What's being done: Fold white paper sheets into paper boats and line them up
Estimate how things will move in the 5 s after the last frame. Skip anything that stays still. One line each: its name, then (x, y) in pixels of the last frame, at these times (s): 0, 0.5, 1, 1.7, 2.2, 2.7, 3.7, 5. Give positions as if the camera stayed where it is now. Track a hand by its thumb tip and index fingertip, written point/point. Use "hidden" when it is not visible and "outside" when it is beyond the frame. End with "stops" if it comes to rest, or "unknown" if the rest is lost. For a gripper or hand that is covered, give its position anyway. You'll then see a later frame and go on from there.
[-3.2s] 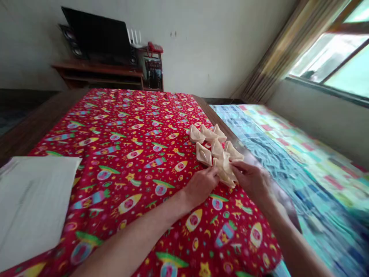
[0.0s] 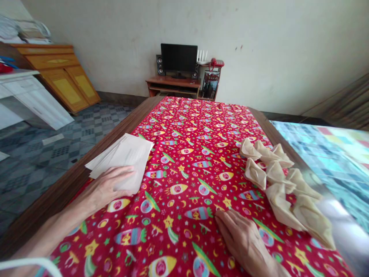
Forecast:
white paper sheet: (128, 163) (128, 163) (129, 164) (151, 166) (161, 174) (160, 174) (187, 189) (188, 186)
white paper sheet: hidden hidden hidden hidden hidden hidden (152, 177) (135, 179)
left hand: (131, 190)/(135, 174) (131, 191)/(135, 175) (131, 187)/(133, 172) (160, 185)/(160, 189) (161, 200)/(169, 189) (162, 196)/(166, 195) (142, 179)/(141, 164) (120, 159)/(111, 140)
right hand: (222, 221)/(215, 219) (221, 221)/(215, 220) (220, 220)/(215, 219) (220, 219)/(214, 218) (220, 220)/(215, 219) (219, 219)/(215, 218) (220, 206)/(215, 205) (217, 210)/(211, 209)

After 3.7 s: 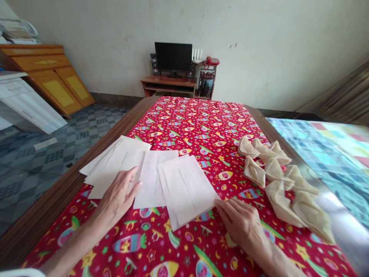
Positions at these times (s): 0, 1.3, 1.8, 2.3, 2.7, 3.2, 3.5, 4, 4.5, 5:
white paper sheet: (187, 190) (188, 188) (188, 187) (188, 188) (187, 188) (195, 189) (198, 192) (198, 187) (198, 181) (198, 179)
white paper sheet: (150, 179) (133, 183) (132, 180) (133, 178) (132, 175) stops
left hand: (140, 183)/(139, 167) (116, 162)/(106, 143) (164, 209)/(185, 194) (157, 201)/(164, 182) (150, 194)/(156, 181) (168, 219)/(194, 194) (177, 207)/(193, 202) (180, 200)/(188, 199) (179, 183)/(181, 177) (191, 188)/(197, 180)
right hand: (220, 207)/(216, 205) (217, 211)/(212, 210) (216, 213)/(212, 211) (218, 216)/(212, 211) (216, 215)/(209, 214) (226, 210)/(220, 207) (227, 227)/(218, 223) (221, 207)/(215, 209) (214, 183)/(218, 194) (212, 179)/(216, 187)

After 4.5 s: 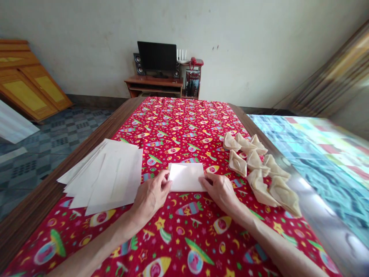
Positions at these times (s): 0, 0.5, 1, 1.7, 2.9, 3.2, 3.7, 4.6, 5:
white paper sheet: (187, 178) (187, 175) (186, 175) (187, 175) (186, 175) (187, 175) (187, 175) (187, 172) (181, 183)
left hand: (169, 182)/(171, 175) (180, 184)/(186, 176) (186, 193)/(196, 180) (186, 194)/(196, 180) (186, 195)/(196, 183) (184, 198)/(193, 182) (184, 205)/(190, 188) (173, 189)/(176, 188) (167, 184)/(178, 178)
right hand: (202, 178)/(207, 187) (201, 174)/(205, 181) (200, 174)/(205, 179) (202, 173)/(206, 177) (203, 181)/(198, 168) (195, 205)/(190, 186) (203, 199)/(196, 188) (185, 192)/(183, 193) (194, 198)/(185, 193)

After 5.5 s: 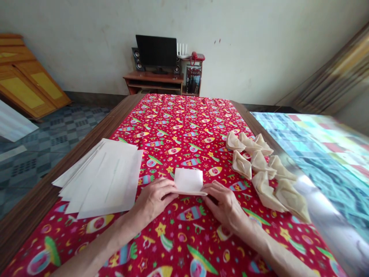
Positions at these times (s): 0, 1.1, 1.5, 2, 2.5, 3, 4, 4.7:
white paper sheet: (189, 182) (188, 180) (189, 180) (189, 180) (189, 180) (189, 180) (196, 167) (189, 178)
left hand: (176, 193)/(178, 193) (177, 179)/(177, 169) (190, 199)/(198, 185) (190, 199)/(199, 187) (177, 204)/(186, 188) (170, 204)/(180, 190) (172, 185)/(182, 167) (181, 190)/(177, 196)
right hand: (205, 196)/(200, 197) (201, 181)/(207, 190) (202, 181)/(206, 190) (201, 190)/(196, 185) (205, 210)/(196, 195) (209, 203)/(200, 194) (207, 188)/(204, 189) (201, 193)/(200, 196)

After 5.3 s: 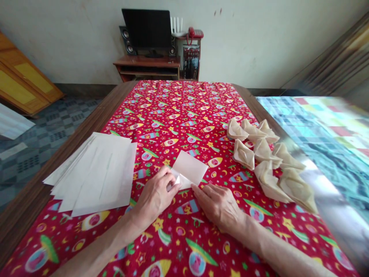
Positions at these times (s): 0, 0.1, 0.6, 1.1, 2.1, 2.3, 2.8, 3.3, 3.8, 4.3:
white paper sheet: (187, 170) (187, 170) (187, 170) (188, 170) (187, 172) (187, 171) (189, 178) (187, 179) (183, 175) (182, 174)
left hand: (178, 183)/(174, 188) (178, 182)/(174, 187) (176, 179)/(176, 173) (177, 194)/(191, 183) (160, 202)/(176, 188) (177, 199)/(188, 187) (171, 181)/(182, 177) (166, 200)/(184, 191) (168, 200)/(182, 191) (169, 205)/(186, 191)
right hand: (201, 196)/(193, 187) (200, 196)/(193, 187) (198, 196)/(193, 189) (197, 195)/(194, 191) (195, 195)/(193, 191) (203, 186)/(196, 181) (203, 195)/(198, 190) (197, 197)/(193, 198) (189, 178)/(192, 182) (187, 178)/(191, 179)

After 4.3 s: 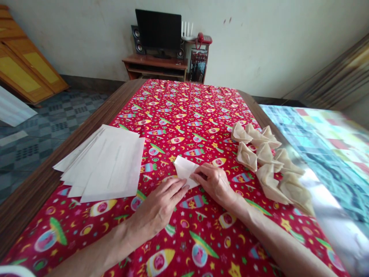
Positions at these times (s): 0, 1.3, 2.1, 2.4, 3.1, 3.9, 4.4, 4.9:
white paper sheet: (187, 171) (187, 170) (191, 172) (192, 174) stops
left hand: (174, 198)/(191, 187) (176, 201)/(193, 190) (172, 201)/(191, 192) (170, 200)/(189, 193) (185, 175)/(193, 156) (185, 176)/(190, 160) (186, 176)/(192, 163) (184, 175)/(193, 163)
right hand: (192, 175)/(195, 176) (193, 174)/(197, 177) (200, 209)/(193, 187) (210, 202)/(201, 187) (202, 179)/(208, 168) (203, 178)/(205, 171) (204, 179)/(200, 167) (206, 179)/(201, 167)

